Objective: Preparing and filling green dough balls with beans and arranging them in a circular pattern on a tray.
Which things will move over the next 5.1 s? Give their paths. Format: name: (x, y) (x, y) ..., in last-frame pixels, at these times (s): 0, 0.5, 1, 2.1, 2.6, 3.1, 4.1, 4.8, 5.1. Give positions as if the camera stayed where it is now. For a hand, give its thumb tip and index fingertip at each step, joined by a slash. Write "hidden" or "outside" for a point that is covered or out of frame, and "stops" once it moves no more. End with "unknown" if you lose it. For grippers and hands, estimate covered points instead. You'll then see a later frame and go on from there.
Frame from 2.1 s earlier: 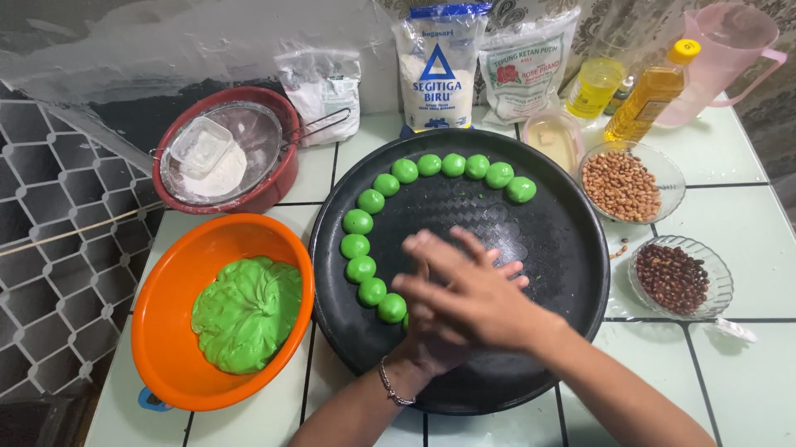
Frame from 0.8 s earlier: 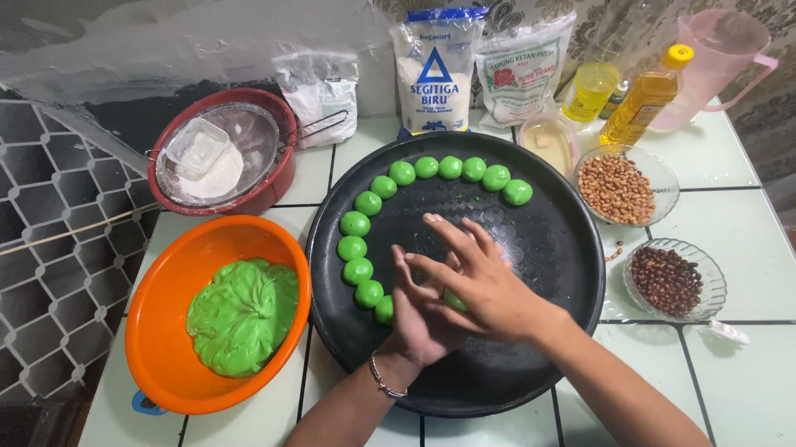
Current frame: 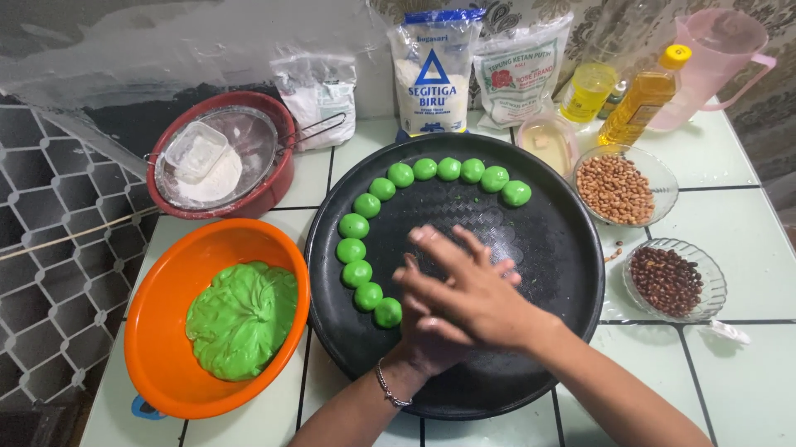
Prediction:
left hand: (414, 257)/(485, 245) (388, 259)/(427, 226) (379, 260)/(455, 223) (407, 273)/(446, 241) (388, 239)/(460, 234) (374, 248)/(452, 221) (414, 284)/(436, 251) (405, 258)/(479, 237) (384, 246)/(463, 229)
right hand: (418, 321)/(397, 275) (427, 304)/(405, 266) (429, 320)/(399, 297) (411, 336)/(390, 290) (430, 313)/(405, 271) (435, 341)/(404, 296) (419, 333)/(394, 303) (420, 381)/(375, 356) (436, 333)/(402, 291)

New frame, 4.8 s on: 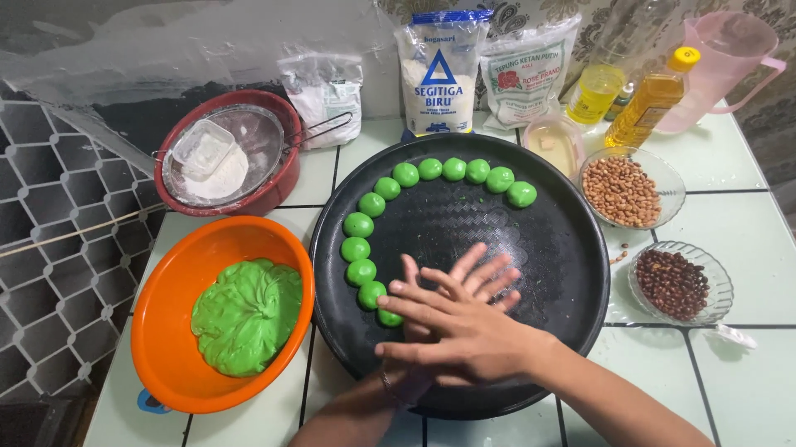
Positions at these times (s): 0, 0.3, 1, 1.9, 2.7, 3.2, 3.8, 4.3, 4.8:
left hand: (409, 258)/(484, 237) (388, 245)/(468, 229) (415, 269)/(437, 234) (383, 265)/(442, 224) (384, 249)/(474, 231) (380, 244)/(473, 227) (410, 260)/(492, 241) (402, 252)/(488, 238) (387, 250)/(469, 232)
right hand: (425, 380)/(379, 355) (440, 332)/(407, 291) (432, 323)/(402, 293) (427, 308)/(414, 260) (425, 326)/(403, 282) (436, 347)/(404, 303) (421, 348)/(380, 350) (423, 350)/(395, 317) (438, 308)/(413, 281)

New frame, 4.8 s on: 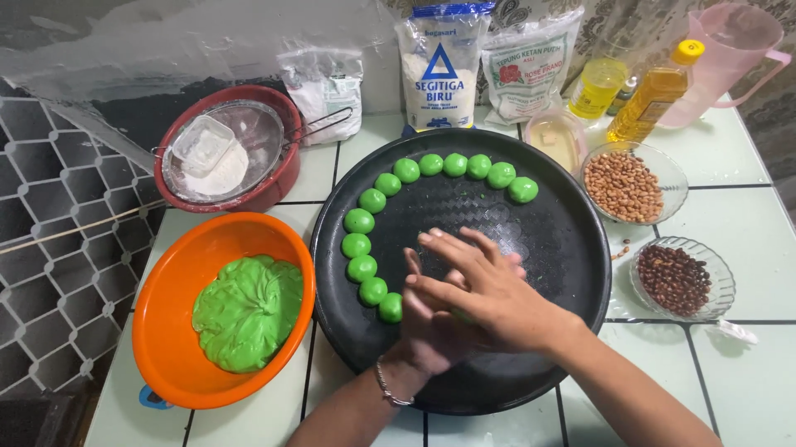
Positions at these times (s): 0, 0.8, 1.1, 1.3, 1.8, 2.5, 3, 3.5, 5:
green dough ball: (463, 314) hidden hidden hidden hidden hidden hidden (452, 300) hidden
left hand: (387, 249)/(470, 231) (431, 288)/(420, 268) (390, 250)/(466, 231) (387, 251)/(463, 227) (383, 243)/(460, 221) (426, 260)/(487, 258) (414, 252)/(500, 242) (383, 241)/(475, 225) (395, 253)/(480, 231)
right hand: (439, 307)/(413, 280) (429, 316)/(401, 286) (422, 354)/(381, 355) (437, 305)/(409, 277) (435, 343)/(400, 308) (419, 344)/(397, 292) (432, 313)/(409, 263) (491, 300)/(462, 238) (431, 372)/(391, 336)

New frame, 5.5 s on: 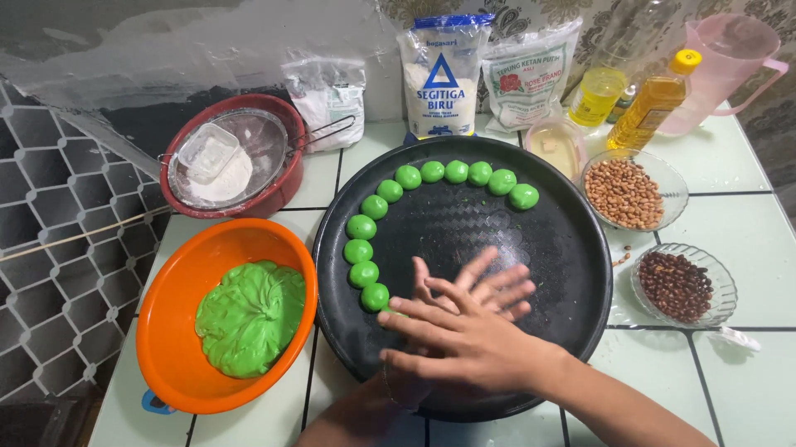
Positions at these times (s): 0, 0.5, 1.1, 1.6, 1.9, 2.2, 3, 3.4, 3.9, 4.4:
left hand: (417, 259)/(494, 245) (429, 263)/(504, 254) (396, 249)/(485, 229) (390, 250)/(475, 228) (404, 250)/(497, 239) (419, 260)/(494, 243) (415, 259)/(495, 243) (434, 274)/(467, 243) (427, 255)/(497, 241) (407, 250)/(496, 242)
right hand: (424, 358)/(383, 356) (428, 347)/(385, 352) (445, 318)/(413, 290) (439, 356)/(402, 318) (431, 320)/(417, 275) (419, 382)/(379, 346) (431, 344)/(388, 336) (418, 364)/(384, 341) (417, 350)/(396, 311) (436, 318)/(412, 281)

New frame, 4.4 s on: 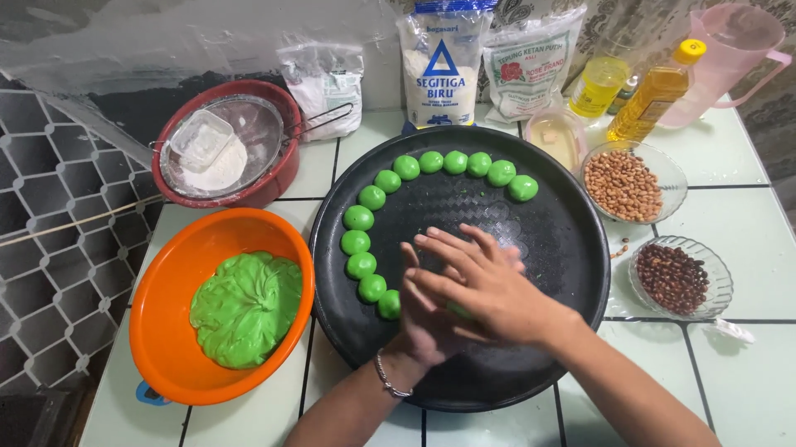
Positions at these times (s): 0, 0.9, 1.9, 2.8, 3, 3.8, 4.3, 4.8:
left hand: (406, 244)/(497, 235) (395, 238)/(482, 227) (414, 285)/(414, 254) (387, 243)/(464, 219) (379, 242)/(455, 216) (406, 246)/(486, 226) (411, 237)/(479, 226) (421, 255)/(483, 239)
right hand: (436, 312)/(412, 275) (440, 316)/(419, 283) (422, 347)/(380, 346) (428, 332)/(394, 309) (436, 329)/(411, 283) (447, 324)/(417, 282) (435, 325)/(415, 268) (415, 358)/(386, 321)

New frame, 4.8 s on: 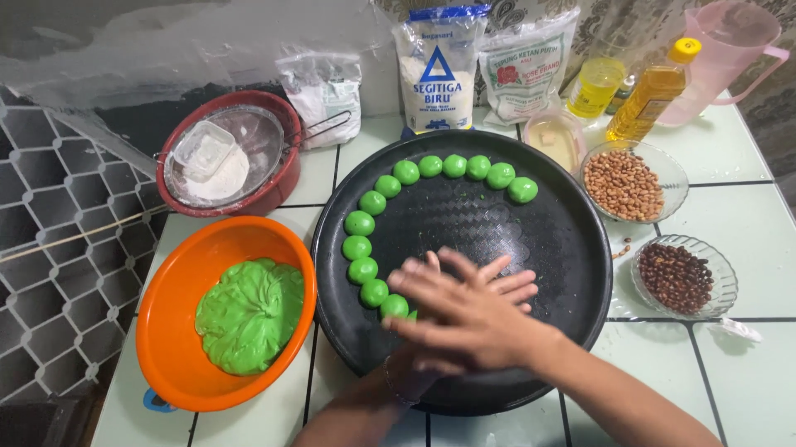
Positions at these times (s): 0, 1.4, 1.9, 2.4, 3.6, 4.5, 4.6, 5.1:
green dough ball: hidden hidden (453, 305) hidden (459, 302) (443, 326) hidden hidden
left hand: (422, 259)/(484, 242) (388, 244)/(472, 223) (387, 243)/(473, 223) (395, 245)/(486, 229) (431, 256)/(503, 239) (393, 250)/(480, 229) (444, 284)/(427, 265) (391, 270)/(421, 247)
right hand: (417, 362)/(387, 326) (439, 333)/(412, 286) (442, 355)/(405, 311) (429, 342)/(388, 340) (446, 347)/(409, 304) (432, 379)/(391, 336) (430, 325)/(390, 325) (438, 308)/(410, 292)

